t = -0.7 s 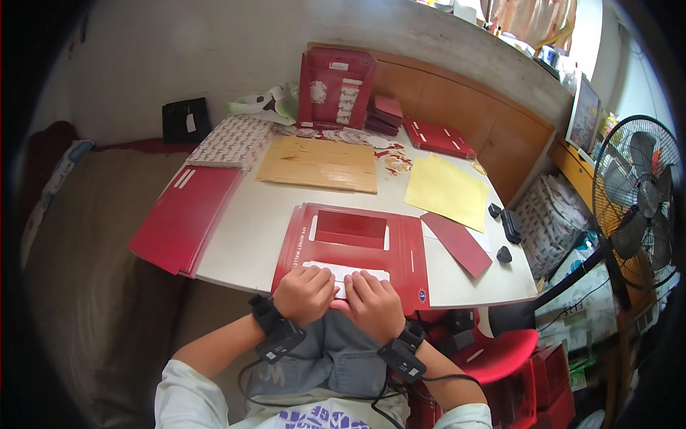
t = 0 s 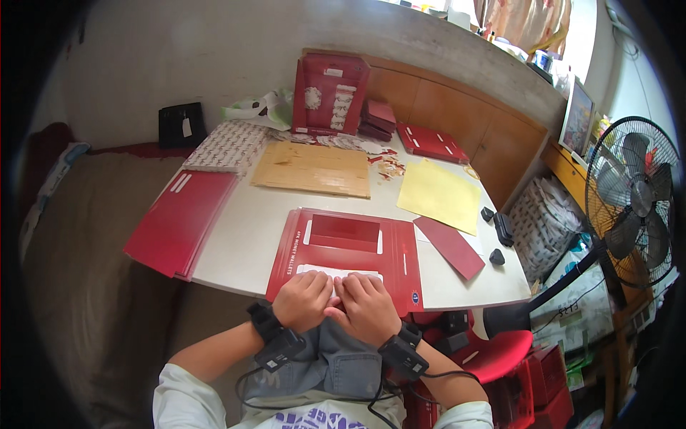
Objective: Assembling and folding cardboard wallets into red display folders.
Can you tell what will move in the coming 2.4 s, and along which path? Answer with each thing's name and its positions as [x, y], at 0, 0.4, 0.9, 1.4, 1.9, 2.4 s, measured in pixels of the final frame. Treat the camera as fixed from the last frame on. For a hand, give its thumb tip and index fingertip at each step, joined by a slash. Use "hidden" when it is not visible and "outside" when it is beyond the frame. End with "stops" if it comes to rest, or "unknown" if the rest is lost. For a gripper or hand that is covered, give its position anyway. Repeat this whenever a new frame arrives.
left hand: [332, 300]/[328, 280] [333, 299]/[329, 278] [333, 301]/[329, 278] [335, 301]/[334, 275] [326, 330]/[322, 301] [328, 331]/[327, 310]
right hand: [324, 312]/[340, 281] [326, 311]/[340, 280] [338, 310]/[348, 282] [342, 308]/[350, 278] [363, 315]/[355, 298] [368, 318]/[369, 301]

